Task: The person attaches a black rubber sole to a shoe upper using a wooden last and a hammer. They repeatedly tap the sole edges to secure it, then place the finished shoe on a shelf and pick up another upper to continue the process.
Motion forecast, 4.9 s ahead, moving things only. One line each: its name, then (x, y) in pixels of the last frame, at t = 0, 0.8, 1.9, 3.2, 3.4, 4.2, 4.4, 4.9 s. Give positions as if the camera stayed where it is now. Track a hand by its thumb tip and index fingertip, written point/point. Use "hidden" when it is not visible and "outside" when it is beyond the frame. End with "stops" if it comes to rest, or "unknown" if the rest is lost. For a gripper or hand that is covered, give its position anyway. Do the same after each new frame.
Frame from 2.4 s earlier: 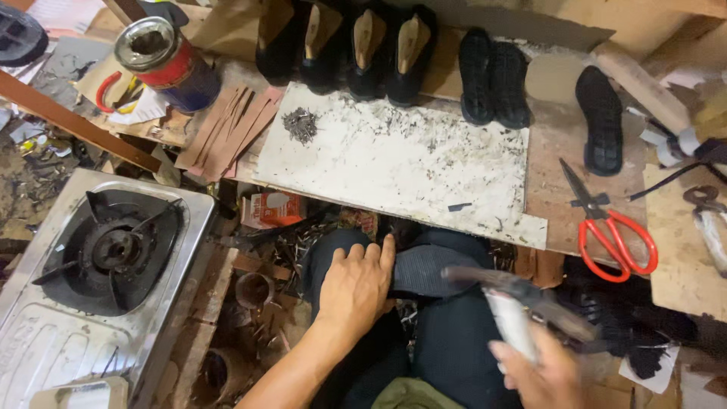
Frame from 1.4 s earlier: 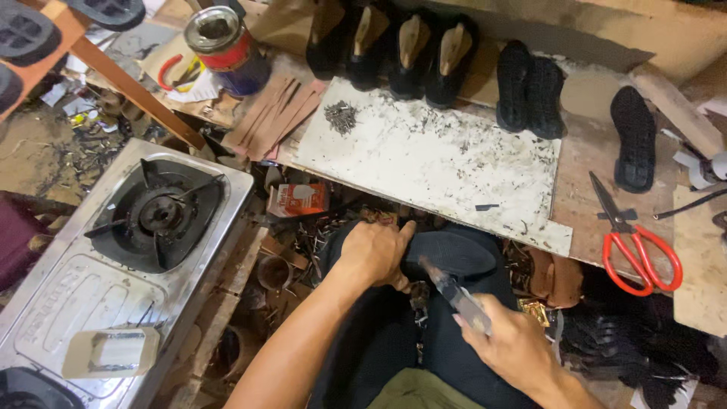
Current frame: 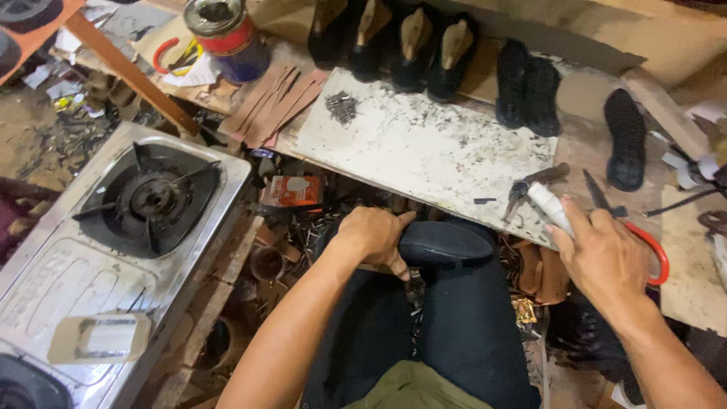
black soled shoe on wooden last: (427, 244) (402, 226) (408, 222) (444, 278) (422, 319) (416, 344) stops
left hand: (406, 282)/(412, 210) (386, 268)/(393, 195) (388, 262)/(399, 194) (411, 273)/(407, 239) (376, 255)/(384, 224) (377, 285)/(379, 262) (383, 309)/(384, 266) (381, 309)/(384, 272)
right hand: (549, 235)/(566, 203) (416, 238)/(419, 222) (436, 231)/(442, 221) (453, 318)/(480, 264) (443, 355)/(452, 291) (441, 384)/(435, 323) (442, 381)/(437, 323) (436, 394)/(434, 329)

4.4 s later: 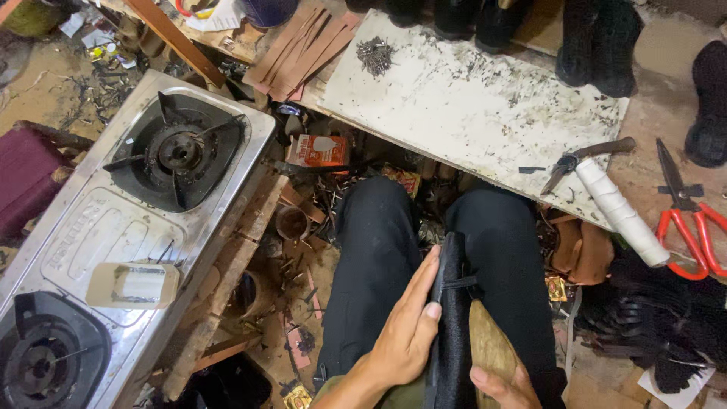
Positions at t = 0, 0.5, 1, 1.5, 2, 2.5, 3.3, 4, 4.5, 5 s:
black soled shoe on wooden last: (462, 332) (462, 332) (462, 326) (468, 316) (461, 327) (450, 315) hidden outside hidden hidden
left hand: (433, 303)/(435, 261) (433, 304)/(437, 268) (441, 302)/(436, 269) (442, 280)/(446, 237) (413, 328)/(425, 287) (403, 305)/(404, 269) (395, 245)/(401, 218) (417, 237)/(436, 217) (413, 236)/(435, 222) (422, 250)/(429, 225)
right hand: (481, 370)/(476, 311) (473, 381)/(473, 317) (481, 377)/(468, 312) (481, 360)/(490, 312) (480, 381)/(474, 346) (481, 397)/(470, 340) outside outside outside outside

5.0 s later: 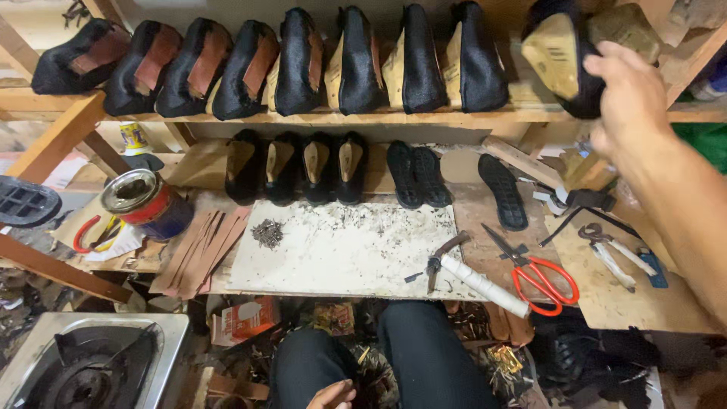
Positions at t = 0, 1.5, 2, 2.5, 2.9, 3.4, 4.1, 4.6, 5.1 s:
black shoe upper on wooden last: (562, 57) (377, 393) outside outside outside outside outside outside outside
black rubber sole: (402, 174) (414, 165) (475, 366) (441, 353) (532, 328) outside outside outside outside
left hand: (358, 373)/(356, 347) (327, 368)/(353, 351) (323, 382)/(348, 365) (320, 392)/(346, 373) (313, 401)/(341, 379) (316, 405)/(364, 359) outside/(371, 371) outside/(347, 372) outside
right hand: (581, 60)/(593, 31) (415, 167)/(411, 149) (531, 368)/(520, 348) (448, 376)/(449, 331) (534, 342)/(511, 312) outside outside outside outside

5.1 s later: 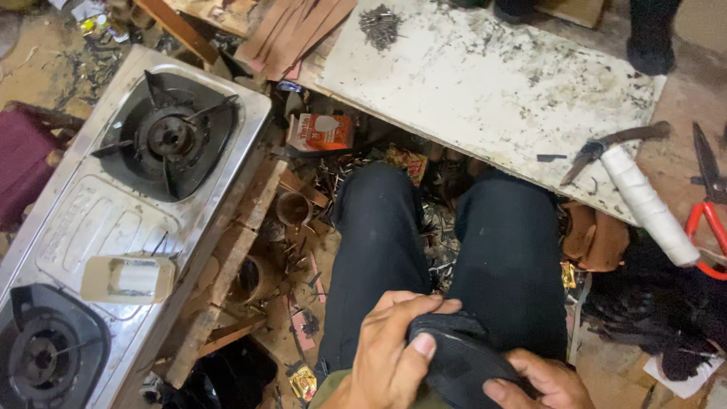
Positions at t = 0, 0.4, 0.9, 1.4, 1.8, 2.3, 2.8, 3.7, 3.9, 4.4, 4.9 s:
black shoe upper on wooden last: (460, 332) (451, 339) (445, 346) (441, 349) (446, 358) (468, 269) (468, 272) (477, 272) (473, 270) (473, 295) (456, 325)
black rubber sole: (471, 369) (450, 379) (440, 385) (437, 381) (436, 392) (481, 304) (462, 312) (471, 298) (468, 294) (467, 320) (457, 351)
left hand: (429, 340)/(435, 294) (417, 354)/(424, 329) (416, 364)/(417, 344) (410, 370)/(418, 341) (418, 378)/(425, 356) (440, 337)/(427, 301) (455, 285)/(450, 258) (474, 260)/(456, 246) (470, 252)/(462, 223) (481, 277)/(473, 250) (463, 329)/(472, 282)
right hand: (493, 385)/(494, 375) (469, 391)/(464, 380) (463, 396)/(462, 388) (462, 391)/(466, 389) (456, 398)/(457, 389) (517, 289)/(523, 251) (484, 300)/(492, 276) (482, 288)/(496, 271) (483, 278)/(495, 263) (484, 297)/(497, 284) (464, 342)/(479, 324)

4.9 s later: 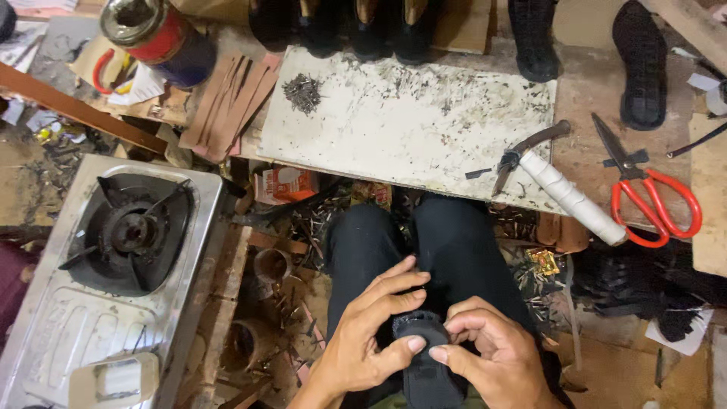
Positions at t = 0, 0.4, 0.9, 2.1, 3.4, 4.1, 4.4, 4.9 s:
black shoe upper on wooden last: (423, 341) (424, 354) (421, 366) (391, 370) (400, 365) (430, 370) stops
black rubber sole: (428, 366) (429, 374) (425, 384) (392, 398) (402, 397) (435, 390) (436, 391) (439, 395)
left hand: (423, 345)/(422, 298) (426, 346)/(420, 309) (422, 361)/(415, 331) (374, 404)/(360, 376) (382, 396)/(363, 377) (417, 398)/(437, 342) (420, 396)/(436, 341) (417, 398)/(427, 344)
right hand: (440, 354)/(448, 333) (438, 349)/(444, 329) (433, 357)/(438, 339) outside/(419, 397) (427, 387)/(439, 367) (454, 396)/(456, 363) (445, 390)/(459, 376) (439, 383)/(453, 370)

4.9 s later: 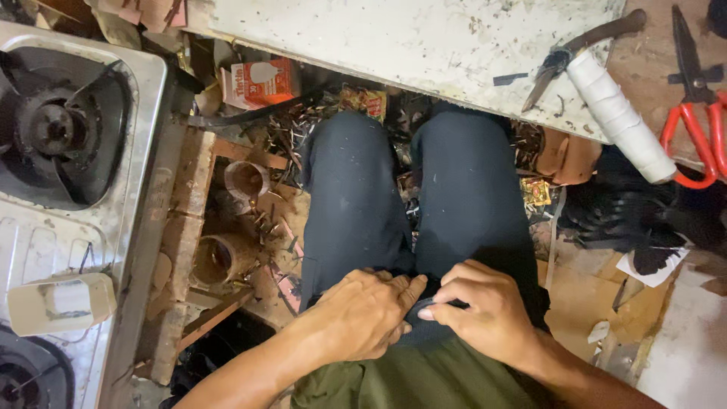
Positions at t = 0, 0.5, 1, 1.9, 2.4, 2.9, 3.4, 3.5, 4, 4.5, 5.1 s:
black shoe upper on wooden last: (423, 304) (428, 307) (432, 315) (426, 337) (428, 339) (427, 348) (424, 351) (423, 336) (431, 272) (420, 290) (349, 301)
black rubber sole: (425, 327) (435, 332) (438, 336) (429, 357) (431, 361) (431, 373) (427, 375) (426, 358) (393, 256) (394, 297) (352, 329)
left hand: (402, 328)/(417, 276) (423, 346)/(423, 298) (434, 341)/(439, 291) (423, 367)/(428, 326) (417, 372)/(423, 326) (421, 386)/(430, 341) (420, 386)/(422, 339) (413, 370)/(414, 320) (430, 289)/(369, 162) (362, 258)/(365, 187) (335, 329)/(335, 289)
right hand: (426, 315)/(443, 304) (428, 323)/(444, 295) (450, 334)/(460, 321) (439, 365)/(449, 326) (456, 363)/(464, 328) (463, 375)/(481, 363) (465, 372)/(465, 344) (470, 353)/(461, 315) (448, 304)/(445, 239) (465, 307)/(452, 256) (375, 332)/(370, 296)

